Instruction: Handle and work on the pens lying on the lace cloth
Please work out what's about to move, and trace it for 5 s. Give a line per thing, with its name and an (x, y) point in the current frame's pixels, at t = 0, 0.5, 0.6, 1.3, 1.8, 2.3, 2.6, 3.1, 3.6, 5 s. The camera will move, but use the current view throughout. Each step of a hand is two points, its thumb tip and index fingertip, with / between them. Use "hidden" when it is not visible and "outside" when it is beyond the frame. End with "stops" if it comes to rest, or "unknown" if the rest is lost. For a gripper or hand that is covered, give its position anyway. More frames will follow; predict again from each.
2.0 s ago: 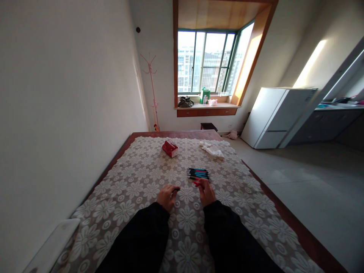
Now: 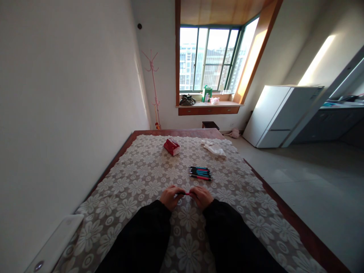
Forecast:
red pen with black grip: (187, 194) (187, 193) (187, 193) (188, 194) (187, 195) (188, 193) (189, 192) (189, 192) (189, 192) (195, 183)
left hand: (182, 195)/(186, 193) (182, 196)/(185, 192) (182, 195)/(185, 192) (183, 196)/(185, 193) (183, 196)/(184, 194) (179, 188)/(179, 196) (182, 190)/(181, 188) (180, 190)/(180, 194) (181, 191)/(181, 191) (178, 189)/(178, 183)
right hand: (190, 194)/(190, 195) (189, 195)/(188, 194) (189, 197)/(189, 193) (189, 194)/(189, 195) (189, 194)/(187, 195) (189, 193)/(189, 194) (189, 192)/(189, 194) (190, 192)/(190, 194) (190, 191)/(190, 193) (204, 185)/(203, 184)

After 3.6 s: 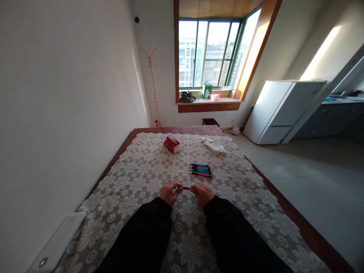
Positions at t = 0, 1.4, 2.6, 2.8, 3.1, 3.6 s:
red pen with black grip: (190, 189) (195, 180) hidden hidden hidden hidden
bunch of teal, red and black pens: (201, 170) (201, 170) (196, 169) (197, 172) (199, 175) (210, 186)
left hand: (182, 188)/(182, 188) (178, 187)/(179, 181) (180, 188)/(181, 185) (182, 187)/(182, 184) (183, 189)/(183, 186) (183, 190)/(182, 187)
right hand: (191, 188)/(191, 191) (204, 182)/(204, 181) (196, 173)/(197, 168) (196, 176)/(196, 172) (200, 181)/(197, 174) (201, 184)/(203, 182)

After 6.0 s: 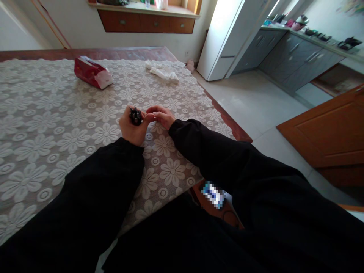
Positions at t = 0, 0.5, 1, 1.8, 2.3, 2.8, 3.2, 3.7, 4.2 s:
bunch of teal, red and black pens: (136, 117) (138, 115) (56, 103) (77, 124) (78, 124) (77, 121) (76, 119) (77, 121) (77, 124)
left hand: (151, 112)/(143, 114) (154, 114)/(146, 117) (80, 107)/(62, 113) (88, 123)/(80, 126) (95, 128)/(83, 112) unknown
right hand: (152, 114)/(148, 112) (152, 115)/(148, 113) (150, 117)/(148, 116) (147, 126)/(146, 125) (146, 127)/(145, 125) (145, 128)/(143, 127) (145, 128)/(144, 128) (144, 127)/(144, 128) (139, 120)/(141, 120)

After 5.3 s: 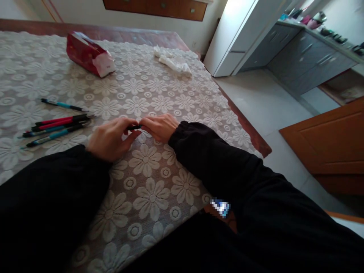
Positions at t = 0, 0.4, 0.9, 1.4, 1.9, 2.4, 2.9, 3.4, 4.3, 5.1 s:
left hand: (138, 132)/(137, 126) (138, 132)/(137, 137) (133, 125)/(134, 129) (136, 127)/(135, 122) (137, 127)/(136, 119) (135, 127)/(135, 123) (128, 123)/(131, 119) (128, 122)/(128, 120) (131, 127)/(131, 127) (128, 129)/(132, 126)
right hand: (140, 127)/(141, 128) (141, 133)/(144, 133) (140, 129)/(142, 128) (142, 126)/(142, 125) (140, 128)/(141, 127) (139, 129)/(143, 128) (142, 125)/(142, 126) (144, 125)/(144, 126) (145, 138)/(138, 132) (149, 124)/(135, 121)

